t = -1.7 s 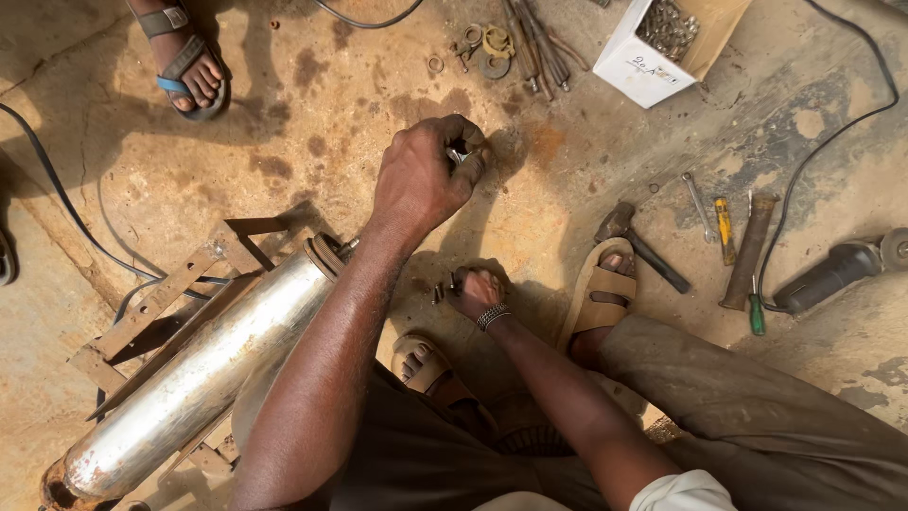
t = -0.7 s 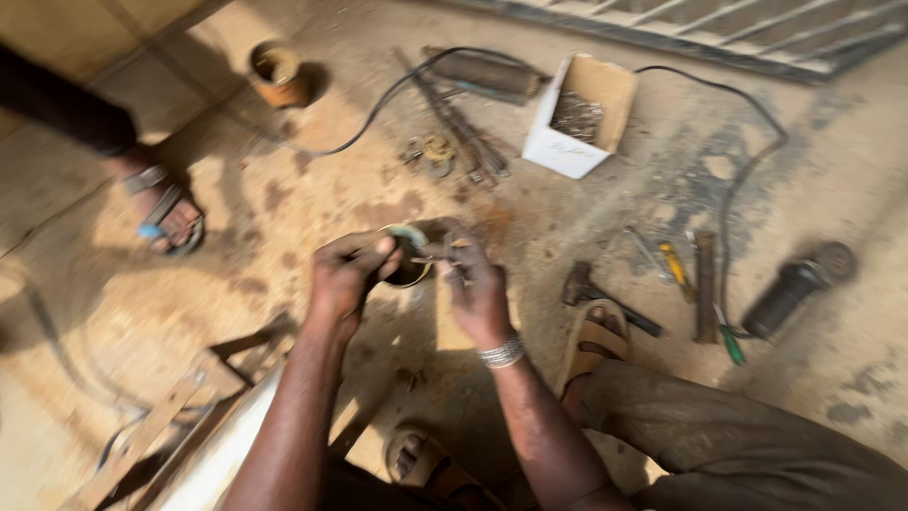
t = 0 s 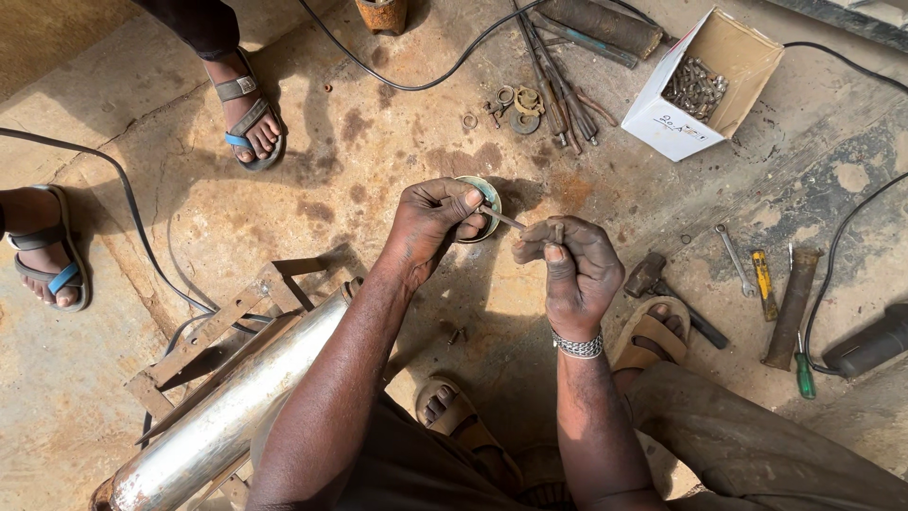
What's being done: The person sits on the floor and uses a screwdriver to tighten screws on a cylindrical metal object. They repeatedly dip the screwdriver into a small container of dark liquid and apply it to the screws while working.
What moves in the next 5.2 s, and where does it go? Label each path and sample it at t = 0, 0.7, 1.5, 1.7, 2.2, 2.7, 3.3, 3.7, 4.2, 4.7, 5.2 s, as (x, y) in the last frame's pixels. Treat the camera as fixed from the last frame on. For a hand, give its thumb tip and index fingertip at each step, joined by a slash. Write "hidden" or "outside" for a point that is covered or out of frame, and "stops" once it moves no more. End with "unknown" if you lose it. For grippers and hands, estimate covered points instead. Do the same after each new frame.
metal hex key: (516, 226) (506, 209) (502, 225) (518, 215) (496, 213) (471, 206) (470, 212) (472, 213) (479, 214) (412, 284) (386, 337)
wire-handled oil swab: hidden hidden hidden (451, 220) (445, 214) (444, 181) (445, 180) (449, 184) (446, 197) (450, 214) (450, 214)
small dull bolt: (484, 210) (493, 197) (495, 217) (509, 206) (485, 208) (462, 203) (460, 208) (463, 208) (467, 208) (400, 286) hidden
left hand: (474, 194)/(476, 195) (487, 181)/(475, 180) (477, 232)/(478, 212) (438, 211)/(437, 194) (431, 195)/(426, 192) (415, 160)/(403, 168) (415, 158)/(405, 169) (419, 161)/(408, 172) (425, 179)/(412, 187) (410, 195)/(397, 172) (381, 286)/(376, 265)
right hand: (554, 245)/(554, 223) (536, 224)/(533, 220) (512, 232)/(512, 224) (524, 217)/(526, 210) (499, 214)/(504, 208) (472, 212)/(477, 204) (472, 214)/(477, 207) (472, 218)/(479, 214) (483, 216)/(487, 211) (422, 287)/(425, 274) (404, 353)/(396, 338)

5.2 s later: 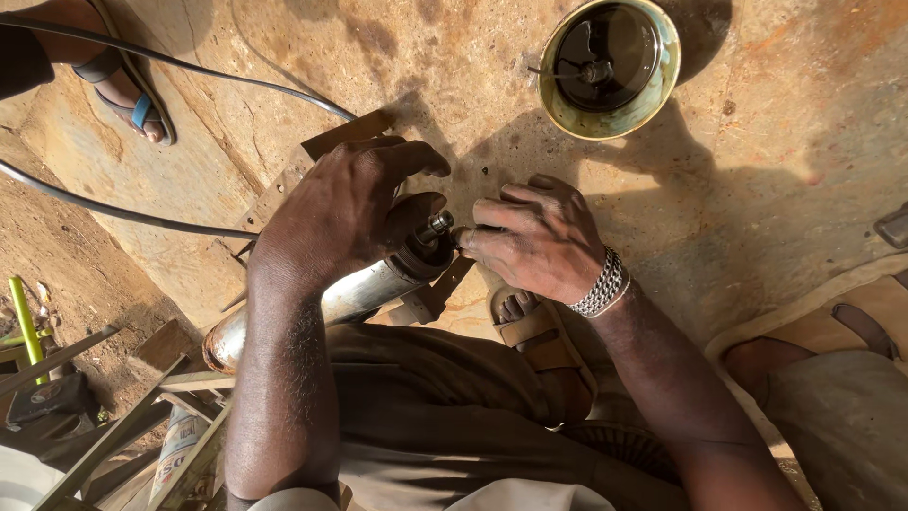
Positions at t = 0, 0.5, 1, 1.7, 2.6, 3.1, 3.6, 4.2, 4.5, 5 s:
metal hex key: (457, 238) hidden hidden (472, 224) (504, 224) (514, 218) (514, 223) (529, 246) (531, 248) (544, 245)
left hand: (436, 207)/(434, 165) (437, 230)/(399, 178) (422, 241)/(416, 223) (462, 233)/(447, 217) (476, 245)/(469, 225) (489, 244)/(480, 226) (491, 247)/(487, 227) (509, 271)/(497, 248) stops
right hand: (477, 261)/(468, 243) (471, 264)/(460, 250) (473, 250)/(455, 236) (473, 232)/(469, 203) (531, 251)/(526, 213) (516, 215)/(536, 193) (544, 251)/(517, 205) (526, 217)/(535, 243) (534, 264)/(563, 259) (540, 222)/(561, 255)

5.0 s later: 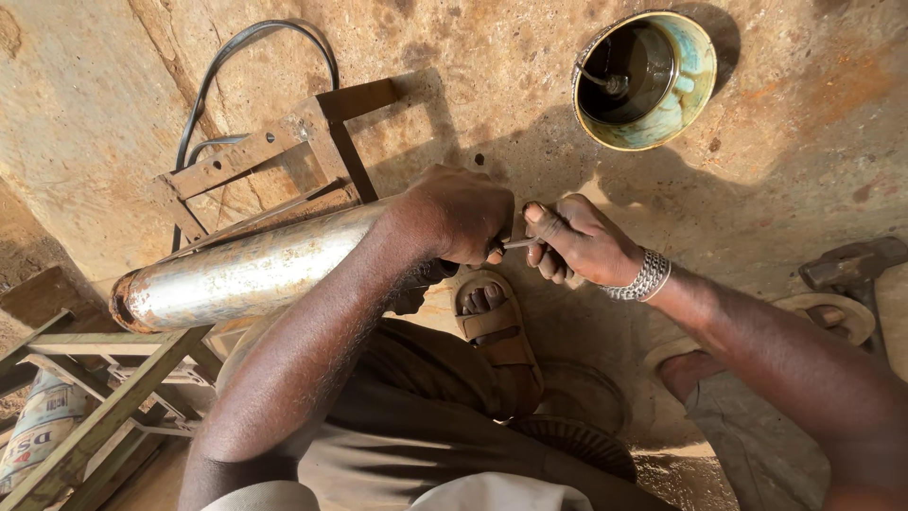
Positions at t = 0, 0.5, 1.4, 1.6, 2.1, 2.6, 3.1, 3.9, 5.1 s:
metal hex key: (522, 243) (524, 241) (523, 240) (533, 245) (517, 236) (513, 242) (508, 242) (492, 255) (489, 249)
left hand: (488, 259)/(487, 242) (487, 257)/(471, 247) (492, 254)/(484, 243) (486, 258)/(482, 244) (478, 245)/(477, 244) (472, 254)/(475, 248) (473, 264)/(474, 252) (472, 267)/(468, 246) (472, 264)/(463, 253)
right hand: (525, 220)/(535, 255) (530, 237)/(544, 260) (530, 251)/(555, 274) (536, 273)/(544, 235) (523, 237)/(548, 258) (521, 211)/(530, 246) (520, 255)/(528, 259) (500, 264)/(522, 260) (500, 246)/(519, 286)

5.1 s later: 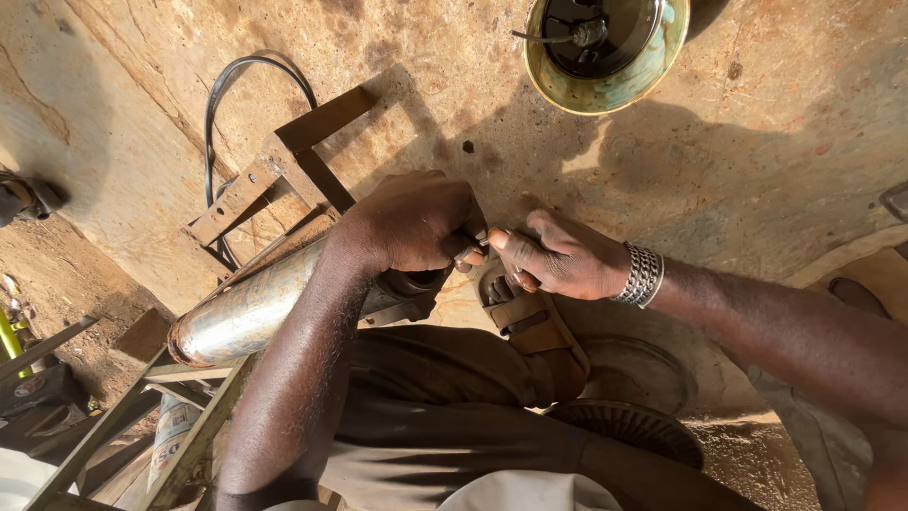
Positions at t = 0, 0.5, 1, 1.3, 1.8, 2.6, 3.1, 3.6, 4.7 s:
right hand: (497, 239)/(531, 273) (491, 212)/(504, 231) (500, 260)/(510, 225) (484, 233)/(516, 234) (491, 251)/(511, 279) (486, 234)/(502, 248) (484, 219)/(503, 214) (511, 221)/(548, 261) (512, 247)/(496, 233)

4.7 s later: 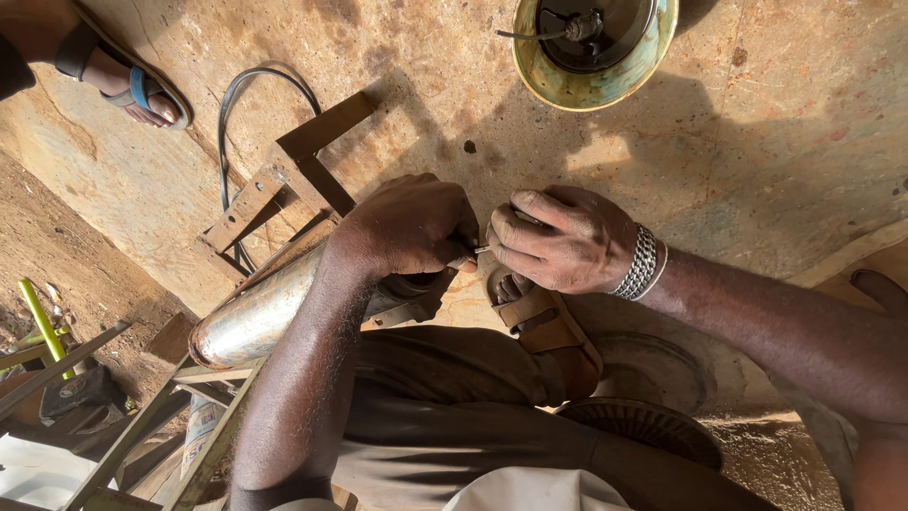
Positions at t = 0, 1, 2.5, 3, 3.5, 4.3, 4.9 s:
metal hex key: (484, 250) (471, 251) (570, 175) (554, 166) (624, 145) hidden hidden
left hand: (472, 271)/(464, 239) (419, 262)/(423, 248) (547, 178)/(531, 160) (493, 161)/(506, 150) (514, 185)/(473, 160) (434, 179)/(440, 150) (428, 186)/(417, 167)
right hand: (516, 246)/(499, 232) (502, 232)/(506, 223) (609, 156)/(590, 161) (578, 168)/(587, 155) (673, 145)/(658, 133) unknown

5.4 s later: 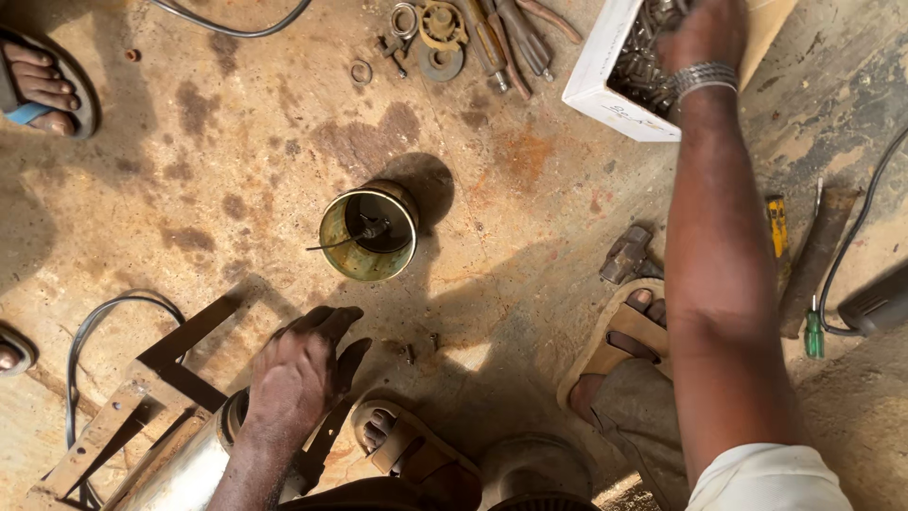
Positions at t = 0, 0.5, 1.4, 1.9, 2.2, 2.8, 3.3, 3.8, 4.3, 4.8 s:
metal hex key: (681, 7) (527, 125) (400, 276) (364, 306) (365, 316) (339, 349) (322, 354) (324, 351) (331, 347) (337, 346)
small shiny bolt: hidden (556, 114) (344, 303) (346, 311) (352, 318) (309, 366) (297, 372) (310, 359) (316, 354) (318, 357)
left hand: (325, 356)/(315, 330) (377, 331)/(372, 293) (357, 319)/(354, 288) (346, 326)/(349, 301) (350, 331)/(353, 309) (313, 372)/(313, 359) (292, 382)/(299, 366) (314, 361)/(309, 346) (316, 359)/(319, 347) (319, 360)/(320, 350)
right hand: (673, 16)/outside (534, 124)/(541, 109) (389, 296)/(396, 262) (383, 316)/(375, 305) (393, 319)/(375, 313) (366, 336)/(369, 324) (336, 352)/(342, 339) (338, 363)/(329, 341) (344, 350)/(341, 334) (355, 342)/(338, 322)

